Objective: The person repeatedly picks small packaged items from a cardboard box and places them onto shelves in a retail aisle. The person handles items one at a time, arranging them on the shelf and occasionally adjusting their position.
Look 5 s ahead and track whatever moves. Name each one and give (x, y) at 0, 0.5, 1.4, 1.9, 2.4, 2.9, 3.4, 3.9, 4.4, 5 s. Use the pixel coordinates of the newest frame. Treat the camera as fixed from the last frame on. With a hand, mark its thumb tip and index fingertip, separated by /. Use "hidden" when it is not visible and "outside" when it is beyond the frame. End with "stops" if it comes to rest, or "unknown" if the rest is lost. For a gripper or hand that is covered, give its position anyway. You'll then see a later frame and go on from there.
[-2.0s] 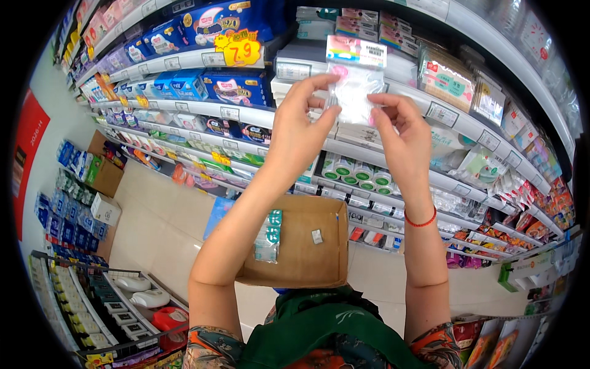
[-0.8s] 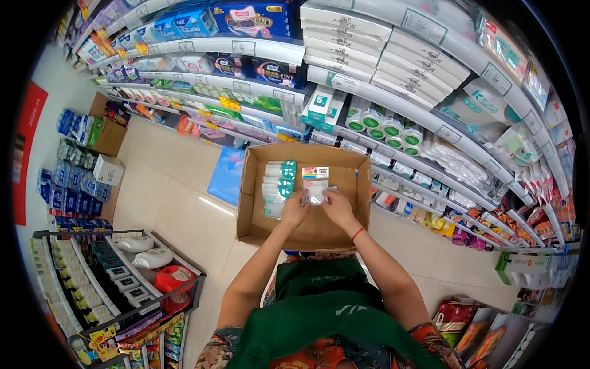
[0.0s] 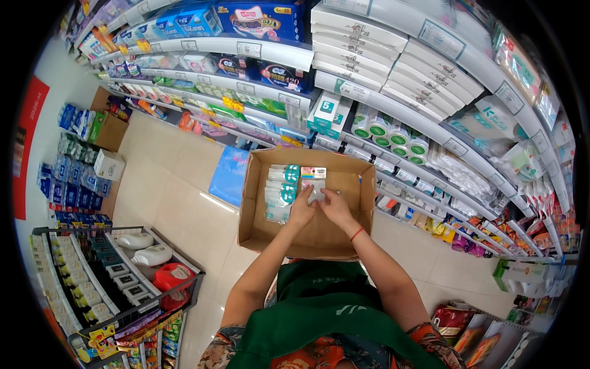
clear floss pick pack with rainbow header: (313, 183) (327, 202) (327, 202) (327, 202) (327, 202) (327, 202) (327, 202) hidden hidden hidden
clear floss pick pack with rainbow header: hidden outside outside outside outside (429, 13) (348, 140) (322, 180) (313, 186) (312, 180)
left hand: (316, 200)/(311, 185) (343, 159)/(347, 133) (412, 0)/outside outside outside (395, 36)/(390, 9) (330, 163)/(333, 146) (310, 196)/(313, 184) (309, 206)/(307, 190) (323, 193)/(322, 176)
right hand: (320, 201)/(322, 189) (351, 158)/(351, 139) (452, 25)/(446, 13) (449, 14)/(439, 9) (453, 1)/outside (445, 74)/(437, 48) (359, 173)/(357, 158) (327, 204)/(327, 192) (317, 210)/(320, 198) (329, 196)/(328, 183)

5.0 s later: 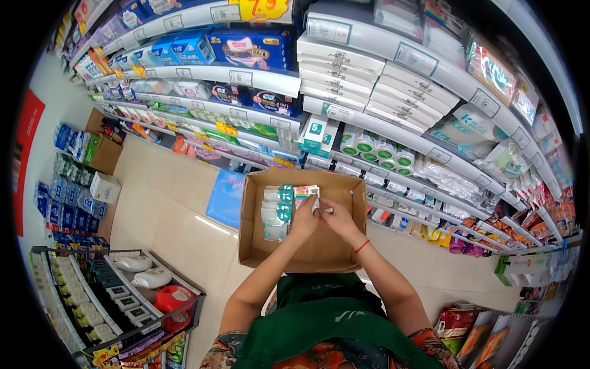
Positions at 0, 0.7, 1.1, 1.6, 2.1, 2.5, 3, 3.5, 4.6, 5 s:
clear floss pick pack with rainbow header: (443, 39) (443, 39) (443, 39) (441, 32) (441, 26) (449, 13) (431, 41) (369, 107) (310, 204) (308, 209)
left hand: (317, 210)/(315, 194) (391, 117)/(403, 88) (435, 57)/(442, 29) (424, 40)/(418, 17) (424, 32)/(420, 12) (433, 21)/(425, 1) (406, 68)/(398, 38) (344, 133)/(343, 111) (303, 221)/(303, 210) (307, 227)/(302, 215)
right hand: (322, 212)/(321, 201) (402, 130)/(400, 103) (458, 78)/(459, 55) (458, 65)/(454, 57) (449, 64)/(445, 54) (464, 49)/(462, 38) (449, 74)/(449, 62) (389, 132)/(393, 119) (324, 212)/(325, 207) (319, 217)/(321, 213)

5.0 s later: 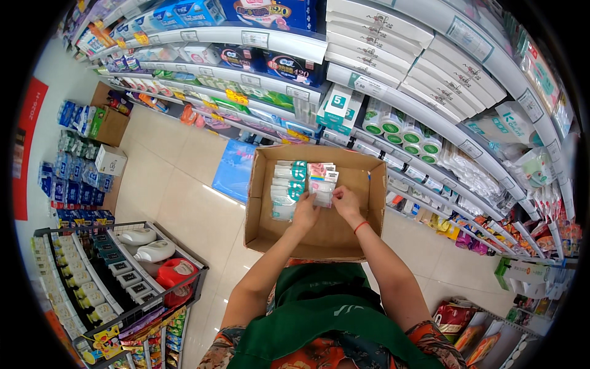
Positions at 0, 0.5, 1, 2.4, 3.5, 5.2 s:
clear floss pick pack with rainbow header: (322, 188) (325, 198) (339, 222) stops
clear floss pick pack with rainbow header: (490, 20) (490, 20) (490, 20) (499, 23) (495, 15) (439, 94)
left hand: (319, 207)/(315, 193) (327, 206)/(319, 190) (358, 175)/(351, 151) (475, 17)/(470, 1) (467, 16)/outside (401, 115)/(395, 85)
right hand: (333, 198)/(334, 193) (335, 195)/(337, 189) (361, 165)/(362, 158) (508, 64)/(505, 48) (501, 61)/(497, 44) (440, 123)/(448, 98)

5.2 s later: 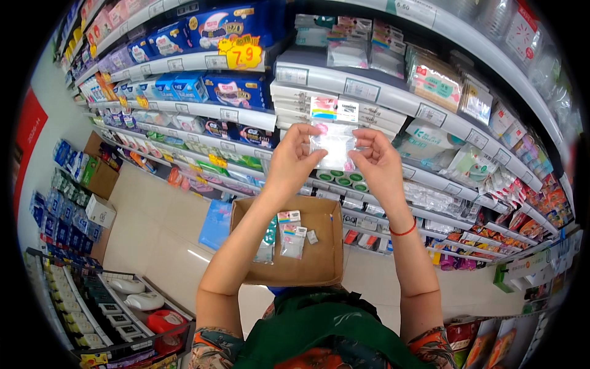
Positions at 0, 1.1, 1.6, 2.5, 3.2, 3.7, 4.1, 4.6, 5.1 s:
clear floss pick pack with rainbow header: (333, 135) (294, 238) (295, 241) (292, 238) (294, 249) stops
left hand: (323, 156)/(316, 137) (293, 252)/(288, 240) (294, 257)/(289, 246) (303, 245)/(295, 230) (339, 177)/(336, 145) (362, 112)/(359, 74) (360, 70)/(351, 40) (340, 61)/(326, 40) (337, 57)/(325, 38)
right hand: (351, 154)/(354, 136) (302, 250)/(304, 242) (300, 258)/(302, 250) (303, 239)/(304, 232) (340, 167)/(339, 151) (367, 101)/(366, 83) (368, 66)/(368, 51) (362, 62)/(367, 52) (364, 60)/(364, 54)

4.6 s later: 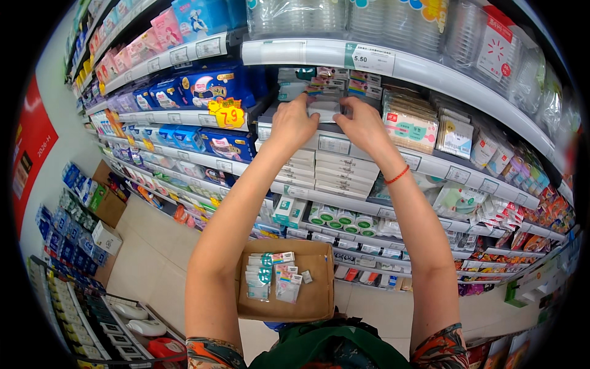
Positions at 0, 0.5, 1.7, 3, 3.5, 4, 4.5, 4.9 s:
clear floss pick pack with rainbow header: (325, 102) (327, 101) (297, 173) (290, 280) (290, 287) (290, 288) (287, 293) (287, 293)
left hand: (317, 116)/(304, 94) (315, 111)/(305, 92) (280, 183)/(280, 166) (280, 287)/(282, 278) (284, 299)/(284, 288) (289, 293)/(286, 283) (302, 248)/(302, 232) (313, 198)/(315, 175)
right hand: (337, 115)/(343, 102) (339, 112)/(341, 104) (320, 188)/(318, 180) (299, 290)/(299, 286) (295, 301)/(298, 295) (299, 291)/(302, 285) (306, 246)/(306, 237) (319, 198)/(319, 183)

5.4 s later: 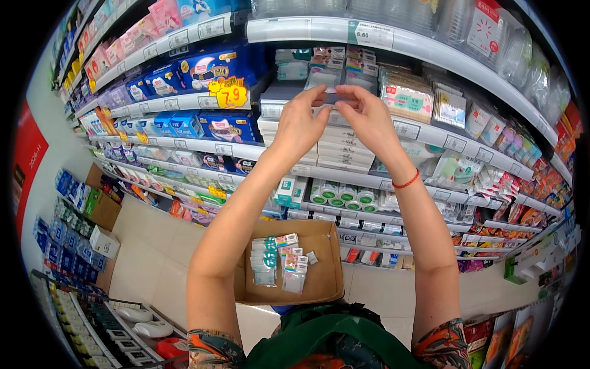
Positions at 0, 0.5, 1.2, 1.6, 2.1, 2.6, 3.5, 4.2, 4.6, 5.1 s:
clear floss pick pack with rainbow header: (324, 74) (327, 75) (327, 75) (331, 68) (320, 107) (302, 180) (294, 262) (298, 278) (296, 278) (292, 279)
left hand: (328, 108)/(323, 87) (317, 84)/(309, 68) (312, 84)/(308, 69) (318, 81)/(317, 67) (305, 128)/(302, 108) (291, 199)/(290, 179) (288, 274)/(286, 263) (290, 289)/(288, 280) (293, 282)/(289, 274) (314, 239)/(313, 228)
right hand: (340, 105)/(340, 91) (338, 89)/(343, 79) (340, 89)/(341, 80) (345, 79)/(344, 72) (343, 121)/(340, 114) (322, 193)/(320, 187) (306, 269)/(305, 266) (304, 291)/(304, 286) (306, 278)/(308, 276) (318, 236)/(318, 232)

